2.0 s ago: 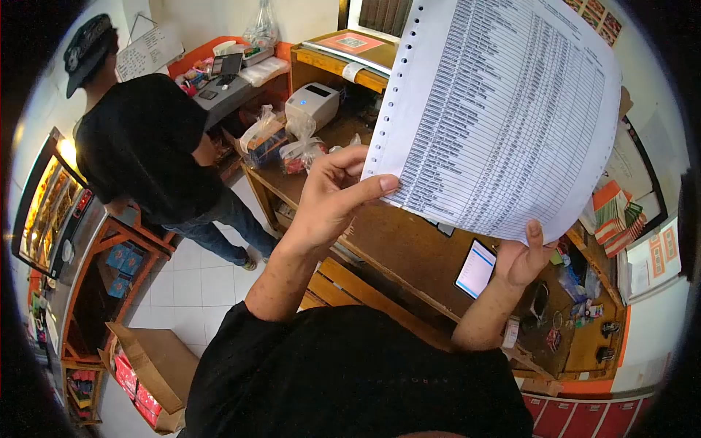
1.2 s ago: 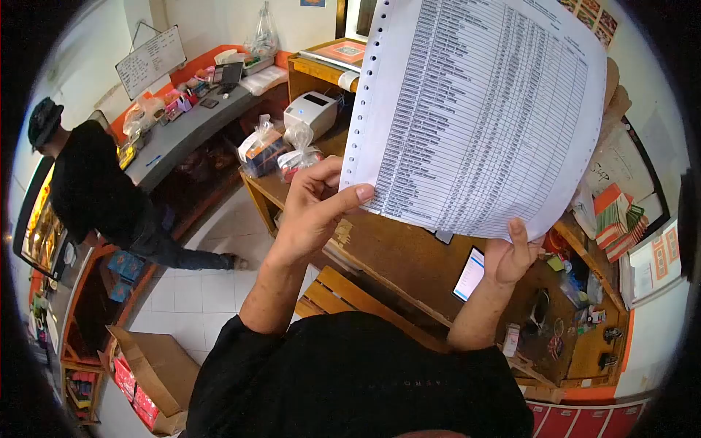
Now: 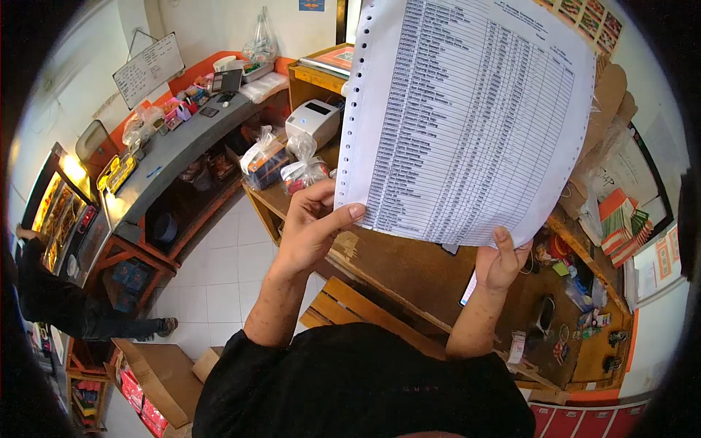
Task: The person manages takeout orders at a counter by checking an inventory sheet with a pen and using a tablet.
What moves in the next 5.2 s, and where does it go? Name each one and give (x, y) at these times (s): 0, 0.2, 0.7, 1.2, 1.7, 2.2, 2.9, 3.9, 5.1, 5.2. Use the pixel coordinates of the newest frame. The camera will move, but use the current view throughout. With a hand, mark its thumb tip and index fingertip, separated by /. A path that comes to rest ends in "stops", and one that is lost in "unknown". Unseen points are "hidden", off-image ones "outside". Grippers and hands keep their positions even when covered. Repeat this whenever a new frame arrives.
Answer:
white printed inventory sheet: (462, 123) (457, 125) (407, 279) (410, 282) (411, 284) (413, 284) (411, 283) (390, 263) (383, 268) (372, 269)
left hand: (357, 209)/(362, 190) (359, 201)/(364, 186) (368, 299)/(370, 298) (372, 296)/(369, 293) (367, 298)/(364, 297) (375, 292)/(370, 290) (375, 274)/(370, 264) (369, 268)/(370, 269) (317, 273)/(314, 272) (292, 274)/(289, 274)
right hand: (496, 232)/(517, 199) (485, 230)/(502, 199) (412, 314)/(415, 318) (413, 318)/(415, 326) (420, 312)/(428, 314) (427, 316)/(427, 317) (430, 312)/(432, 312) (381, 299)/(385, 298) (380, 285)/(388, 284) (358, 276)/(365, 274)

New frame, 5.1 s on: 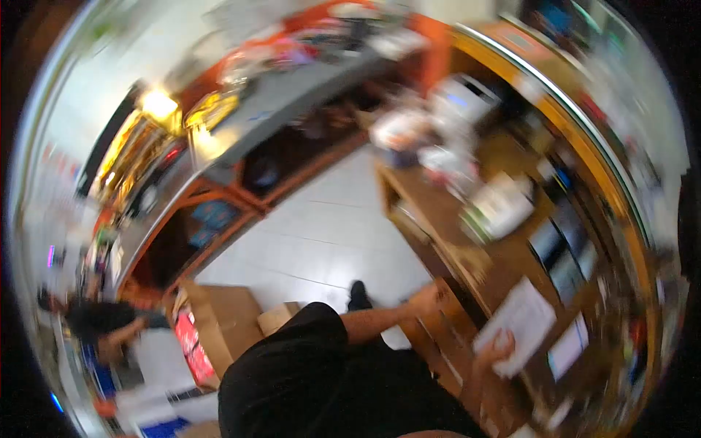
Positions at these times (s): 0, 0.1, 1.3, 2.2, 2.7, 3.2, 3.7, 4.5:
white printed inventory sheet: (517, 325) (512, 326) hidden (499, 252) stops
left hand: (446, 300)/(441, 293) (418, 291)/(413, 286) (366, 145)/(365, 146) (435, 80)/(436, 81) (412, 96)/(411, 98) (423, 131)/(421, 130) (431, 117)/(429, 117) (419, 135)/(411, 138)
right hand: (502, 331)/(508, 332) (486, 315)/(493, 314) (463, 138)/(468, 134) (538, 129)/(542, 129) (558, 127)/(562, 124) (591, 69)/(594, 69) (580, 80)/(594, 75) (613, 104)/(617, 111)

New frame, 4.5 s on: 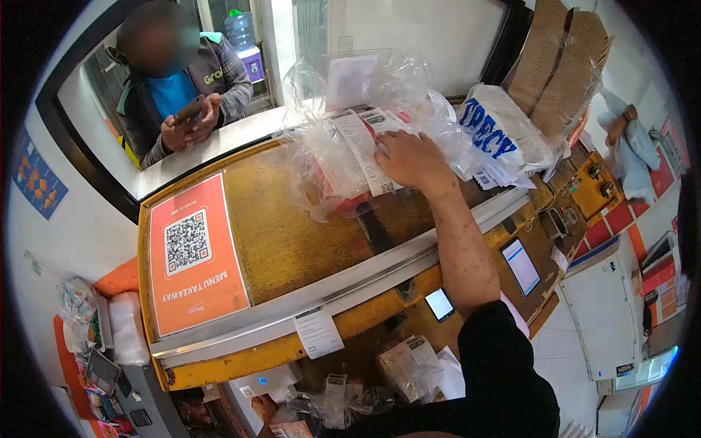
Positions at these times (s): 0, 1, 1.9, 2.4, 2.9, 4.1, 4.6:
clear plastic takeout bag with food box and receipt: (446, 131) hidden hidden hidden hidden (446, 133) (416, 80)
left hand: (268, 392)/(268, 399) (256, 404)/(254, 400) outside outside/(279, 437) (352, 421)/(346, 411) (335, 421)/(322, 414) (353, 404)/(344, 398)
right hand: (384, 151)/(386, 141) (393, 212)/(403, 177) (354, 421)/(343, 402) (397, 390)/(407, 359) (398, 386)/(408, 359) (478, 108)/(475, 99) (450, 46)/(438, 47)

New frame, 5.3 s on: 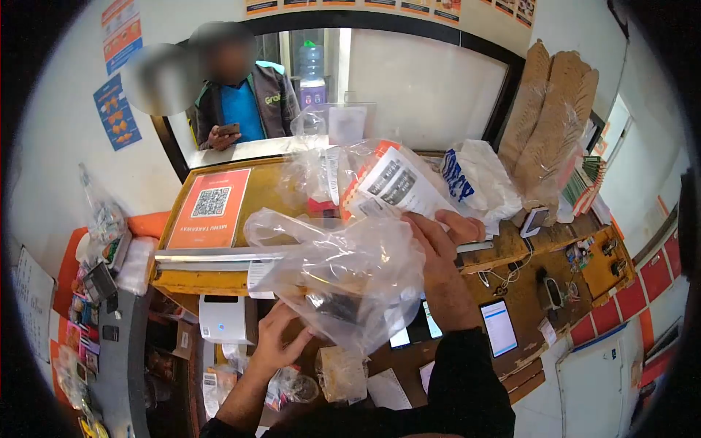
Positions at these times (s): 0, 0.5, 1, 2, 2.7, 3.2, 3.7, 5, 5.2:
pink printed copy sheet: (427, 377) (427, 377) (427, 377) (427, 377) (427, 377) (427, 377) (427, 377) outside outside
clear plastic takeout bag with food box and receipt: (367, 241) (297, 193) (185, 196) hidden hidden hidden hidden hidden hidden
left hand: (311, 330)/(306, 316) (272, 331)/(271, 324) (218, 376)/(217, 371) (233, 394)/(235, 390) (386, 426)/(378, 419) outside outside/(342, 434) outside outside
right hand: (390, 232)/(399, 229) (299, 156)/(305, 150) (197, 224)/(205, 197) (403, 368)/(403, 346) outside outside outside outside outside

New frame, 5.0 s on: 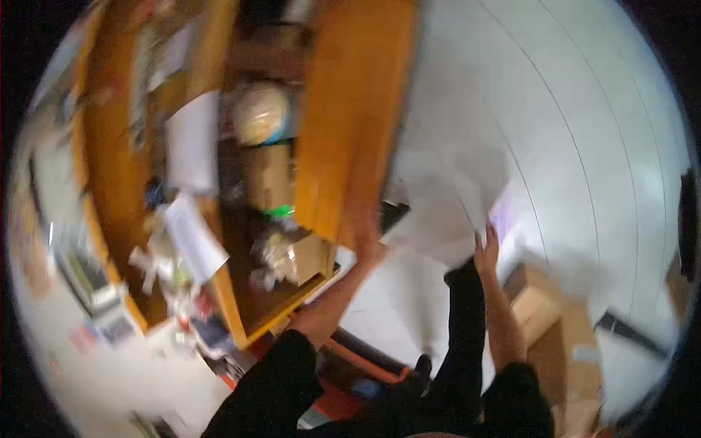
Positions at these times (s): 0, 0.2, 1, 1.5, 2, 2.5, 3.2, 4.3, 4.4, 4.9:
white printed inventory sheet: (195, 235) (195, 235) (180, 231) (221, 223) (194, 225) (215, 160) (186, 148) (70, 212) (66, 227) (66, 278)
pink printed copy sheet: (503, 212) (474, 251) (211, 256) (197, 165) (233, 131) (208, 114) (178, 103) (80, 218) (78, 232) hidden
left hand: (404, 243)/(376, 215) (426, 330)/(407, 280) (153, 286)/(159, 272) (187, 280)/(188, 272) (155, 283)/(159, 280) (170, 203)/(174, 207) (136, 203)/(143, 198) (51, 306)/(52, 299) (49, 317)/(50, 310) (67, 361)/(67, 354)
right hand: (477, 236)/(489, 225) (411, 325)/(414, 297) (145, 290)/(153, 270) (124, 170)/(138, 152) (167, 132)/(177, 116) (135, 140)/(157, 136) (116, 140)/(120, 135) (29, 213)/(31, 209) (26, 231)/(27, 225) unknown

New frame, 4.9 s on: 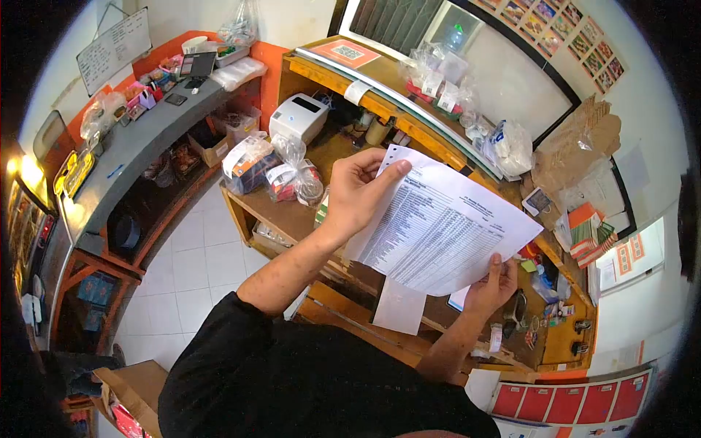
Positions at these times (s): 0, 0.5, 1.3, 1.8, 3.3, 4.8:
white printed inventory sheet: (438, 222) (423, 229) (417, 169) (397, 158) (336, 95) (359, 245)
left hand: (405, 166)/(406, 164) (367, 158)/(372, 155) (323, 163)/(327, 159) (272, 148)/(285, 139) (195, 105)/(224, 85) (331, 249)/(326, 242)
right hand: (497, 255)/(497, 249) (488, 256)/(489, 252) (503, 212)/(490, 198) (525, 179)/(511, 157) (505, 92)/(482, 79) (401, 255)/(395, 255)

